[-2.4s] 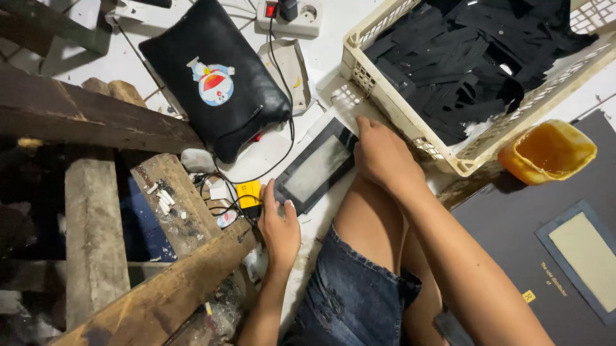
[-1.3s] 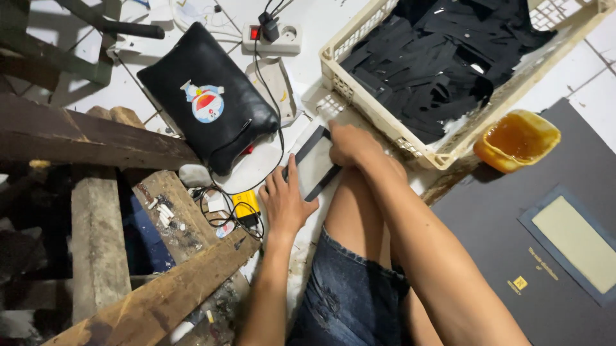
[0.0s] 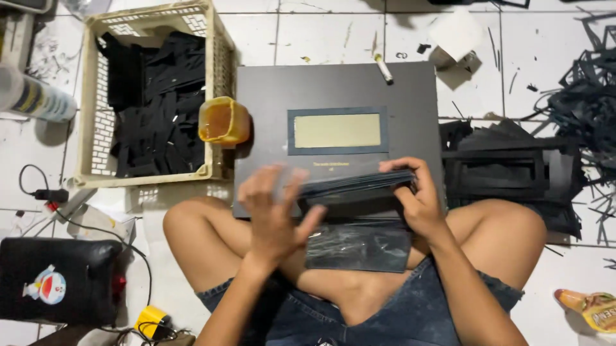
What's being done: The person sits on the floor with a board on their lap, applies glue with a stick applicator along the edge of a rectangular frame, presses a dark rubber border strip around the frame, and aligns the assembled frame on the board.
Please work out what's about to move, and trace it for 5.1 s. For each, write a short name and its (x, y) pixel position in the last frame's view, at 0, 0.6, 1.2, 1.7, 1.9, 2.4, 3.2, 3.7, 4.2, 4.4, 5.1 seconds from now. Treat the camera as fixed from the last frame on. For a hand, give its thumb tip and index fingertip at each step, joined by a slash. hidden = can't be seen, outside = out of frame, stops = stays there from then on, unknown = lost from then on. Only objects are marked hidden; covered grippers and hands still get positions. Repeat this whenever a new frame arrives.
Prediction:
stack of black frames with clear windows: (356, 185) (347, 174) (349, 175) (348, 172) (350, 175) (349, 173) (346, 184) stops
left hand: (324, 208)/(306, 172) (295, 192)/(291, 172) (297, 179)/(292, 173) (304, 187)/(293, 166) (300, 188)/(294, 172) (293, 190)/(293, 168) (292, 175)/(278, 157) (307, 217)/(316, 161) (311, 223)/(313, 159) (313, 200)/(318, 163) (328, 206)/(326, 161)
right hand: (395, 186)/(394, 165) (389, 181)/(392, 155) (397, 177)/(393, 158) (390, 176)/(394, 157) (391, 177)/(392, 161) (398, 179)/(400, 150) (393, 173)/(408, 156) (385, 217)/(373, 155) (385, 216)/(378, 156) (371, 212)/(372, 164) (344, 202)/(342, 162)

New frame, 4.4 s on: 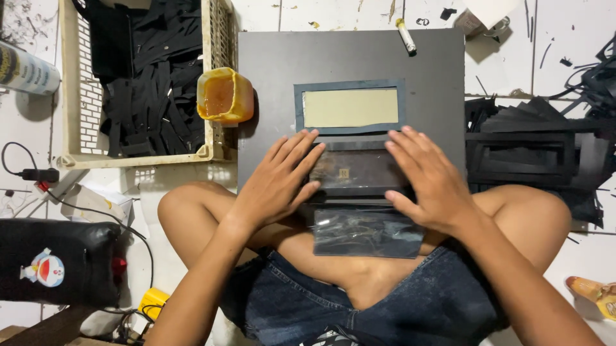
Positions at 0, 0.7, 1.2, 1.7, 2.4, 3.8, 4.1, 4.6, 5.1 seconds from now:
stack of black frames with clear windows: (356, 170) (356, 169) (356, 167) (357, 165) (360, 162) (373, 161) (373, 163) (216, 204) (170, 255)
left hand: (320, 183)/(325, 142) (336, 189)/(333, 139) (339, 196)/(334, 140) (324, 179)/(320, 126) (306, 159)/(293, 145) (310, 180)/(314, 153) (309, 181)/(310, 165) (144, 261)/(136, 247) (142, 311)/(143, 310)
right hand: (384, 195)/(386, 142) (353, 184)/(351, 139) (360, 183)/(355, 139) (390, 168)/(378, 124) (418, 151)/(429, 137) (431, 165)/(428, 139) (428, 166)/(424, 148) (229, 166)/(223, 152) (143, 220)/(150, 217)

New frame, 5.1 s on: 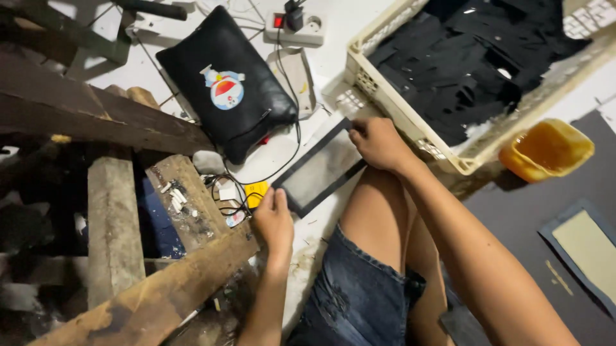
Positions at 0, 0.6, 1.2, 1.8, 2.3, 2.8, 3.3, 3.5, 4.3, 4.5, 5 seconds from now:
stack of black frames with clear windows: (320, 167) (317, 169) (331, 155) stops
blue-gray rectangular border frame: (587, 258) (587, 258) (587, 258) (587, 258) (587, 258) outside outside outside outside outside outside
left hand: (281, 191)/(274, 186) (288, 205)/(272, 189) (304, 209)/(294, 191) (502, 264)/(502, 261) outside/(615, 276) outside (604, 260)/outside outside outside outside (566, 319)/(560, 322)
right hand: (354, 133)/(353, 133) (351, 143)/(349, 131) (351, 133)/(350, 112) outside outside outside outside outside outside outside outside

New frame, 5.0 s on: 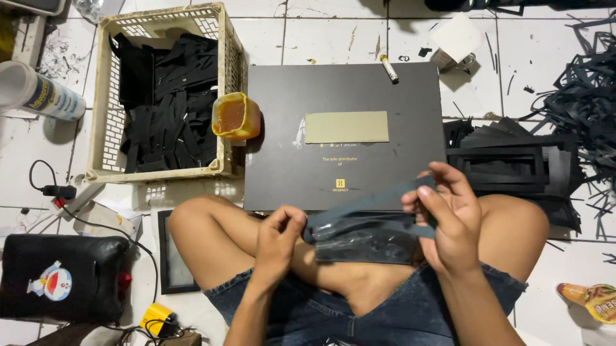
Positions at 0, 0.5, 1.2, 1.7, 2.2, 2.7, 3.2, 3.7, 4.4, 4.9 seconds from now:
blue-gray rectangular border frame: (371, 213) (345, 185) (347, 187) (347, 186) (346, 185) (346, 186) (346, 185) (338, 190) stops
yellow glue cup: (236, 116) (236, 116) (236, 116) (236, 116) (236, 116) (236, 116) (236, 116) (236, 116) (232, 124) (154, 121)
left hand: (302, 219)/(306, 223) (296, 185)/(296, 163) (299, 185)/(301, 163) (301, 185)/(300, 164) (300, 184)/(296, 164) (300, 184)/(294, 164) (299, 183)/(293, 164) (255, 198)/(238, 180) (249, 132)/(194, 110) (177, 130)/(100, 108)
right hand: (425, 194)/(432, 166) (390, 184)/(393, 160) (390, 186)/(389, 164) (389, 183)/(391, 162) (390, 180)/(392, 162) (391, 179)/(394, 161) (391, 178)/(393, 161) (434, 190)/(438, 176) (435, 188)/(446, 171) (437, 190)/(445, 174)

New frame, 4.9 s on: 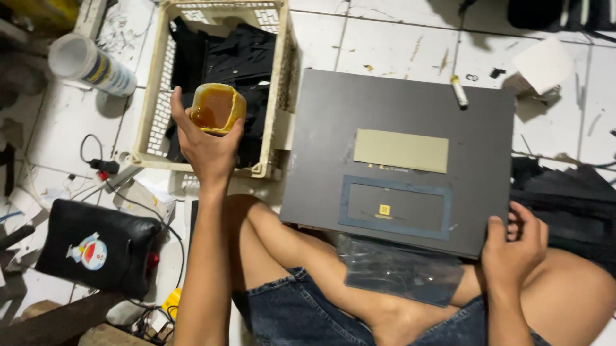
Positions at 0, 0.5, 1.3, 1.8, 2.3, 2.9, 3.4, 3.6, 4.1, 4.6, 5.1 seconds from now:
yellow glue cup: (218, 109) (234, 142) (243, 152) (246, 150) (244, 150) (244, 150) (254, 156) (259, 159) (251, 85) (358, 56) (381, 58)
left hand: (239, 120)/(175, 91) (244, 167)/(217, 111) (252, 173)/(230, 122) (253, 167)/(236, 119) (242, 154)/(206, 111) (256, 174)/(180, 152) (266, 161)/(236, 121) (260, 171)/(244, 125) (253, 109)/(242, 40) (350, 75)/(376, 17) (377, 87)/(415, 21)
right hand: (499, 220)/(512, 206) (516, 222)/(531, 207) (507, 222)/(516, 207) (499, 224)/(515, 210) (505, 224)/(522, 210) (516, 222)/(540, 209) (523, 221)/(531, 215) (476, 220)/(481, 214) (497, 232)/(518, 214) (530, 255)/(574, 245) (525, 292)/(576, 266)

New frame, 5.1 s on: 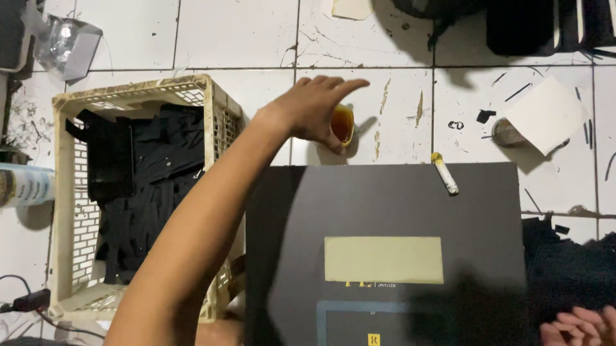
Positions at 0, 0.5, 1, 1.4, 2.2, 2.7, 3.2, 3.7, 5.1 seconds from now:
yellow glue cup: (340, 125) (341, 162) stops
white glue applicator stick: (445, 174) (445, 174) (445, 174) (445, 174) (445, 174) (445, 174) (445, 174) (440, 151) outside
left hand: (340, 160)/(369, 81) outside outside outside outside outside outside outside/(283, 326) outside
right hand: (547, 335)/(600, 305) outside/(512, 299) outside outside outside outside outside (440, 159)/(464, 153) outside

